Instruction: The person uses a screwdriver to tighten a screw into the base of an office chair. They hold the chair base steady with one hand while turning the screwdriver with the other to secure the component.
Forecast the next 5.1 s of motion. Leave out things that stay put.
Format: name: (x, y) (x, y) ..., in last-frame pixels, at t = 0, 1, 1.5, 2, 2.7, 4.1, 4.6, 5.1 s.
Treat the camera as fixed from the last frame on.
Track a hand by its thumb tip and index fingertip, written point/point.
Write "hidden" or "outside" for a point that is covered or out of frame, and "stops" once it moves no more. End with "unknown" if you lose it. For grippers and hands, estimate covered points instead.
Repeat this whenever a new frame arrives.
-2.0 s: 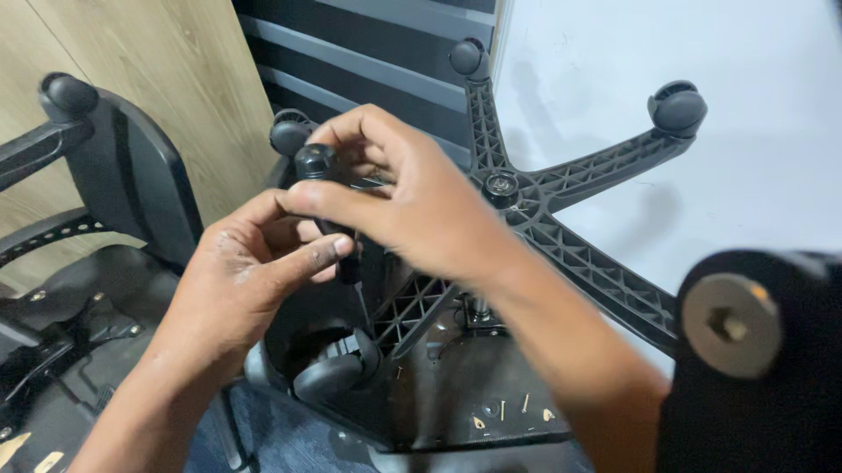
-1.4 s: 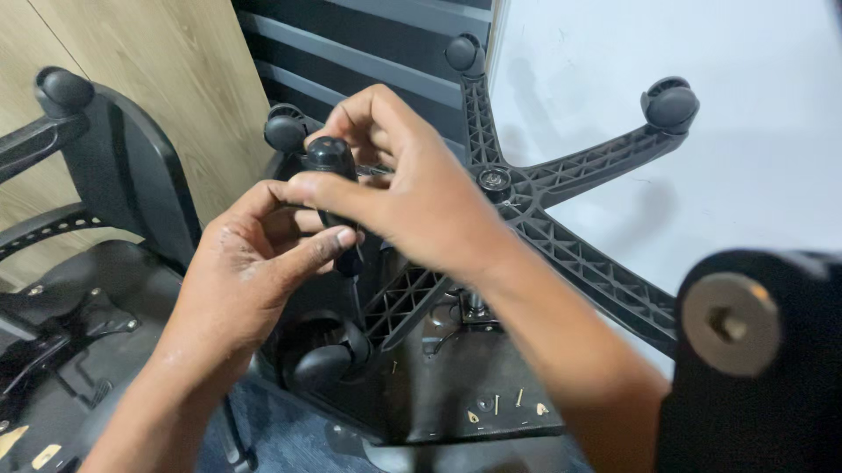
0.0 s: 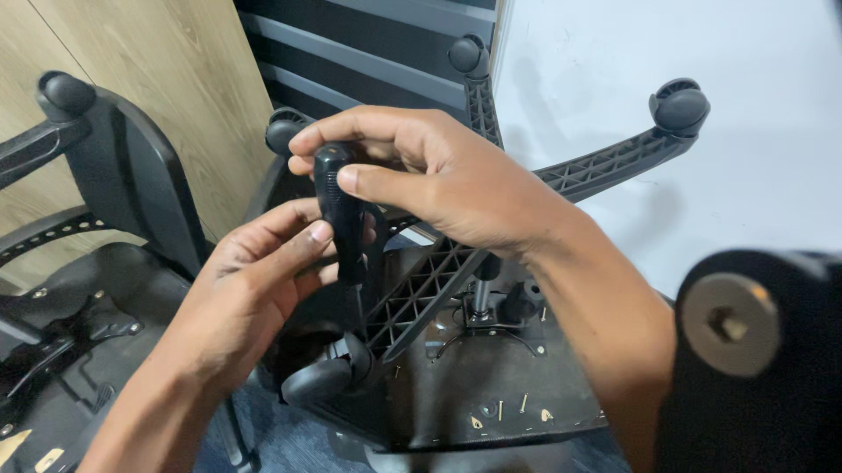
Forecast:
left hand: (323, 228)/(350, 207) (334, 231)/(341, 210) (339, 231)/(337, 210) (354, 249)/(352, 219) (344, 244)/(341, 216) (335, 247)/(336, 228) (326, 243)/(334, 225) (335, 249)/(336, 226)
right hand: (337, 185)/(294, 146) (311, 189)/(331, 162) (311, 193)/(339, 155) (302, 193)/(326, 156) (306, 191)/(334, 151) (330, 189)/(300, 138) (330, 192)/(302, 151) (318, 194)/(331, 154)

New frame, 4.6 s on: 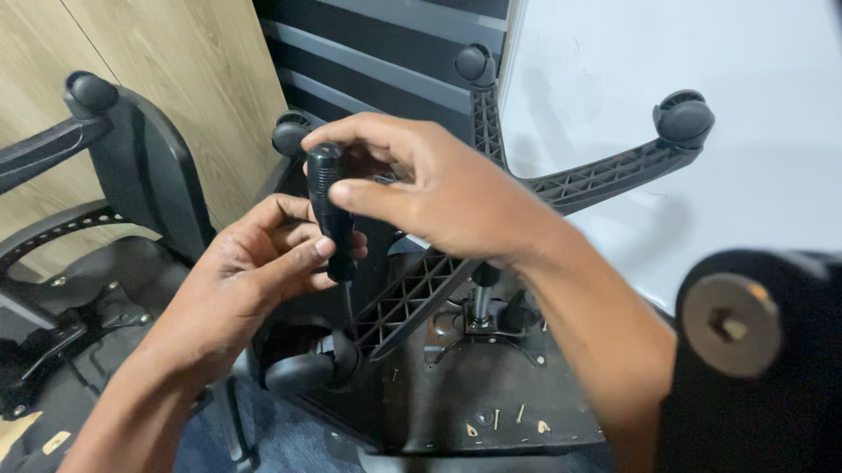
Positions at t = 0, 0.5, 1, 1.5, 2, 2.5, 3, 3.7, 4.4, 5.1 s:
black-handled screwdriver: (337, 236) (346, 238) (350, 242) (347, 243) (348, 243) (345, 241) (349, 242) (341, 241) (337, 245) (345, 216)
left hand: (328, 243)/(336, 226) (336, 249)/(337, 227) (351, 259)/(346, 228) (357, 261)/(352, 236) (350, 262)/(348, 239) (332, 245)/(358, 240) (334, 251)/(351, 229) (349, 257)/(346, 250) (343, 255)/(347, 235) (350, 221)/(359, 191)
right hand: (330, 194)/(305, 152) (319, 195)/(334, 156) (328, 209)/(349, 175) (316, 212)/(325, 174) (313, 212)/(337, 173) (330, 197)/(311, 161) (326, 208)/(325, 180) (302, 209)/(312, 170) (308, 220)/(316, 194) (369, 197)/(355, 136)

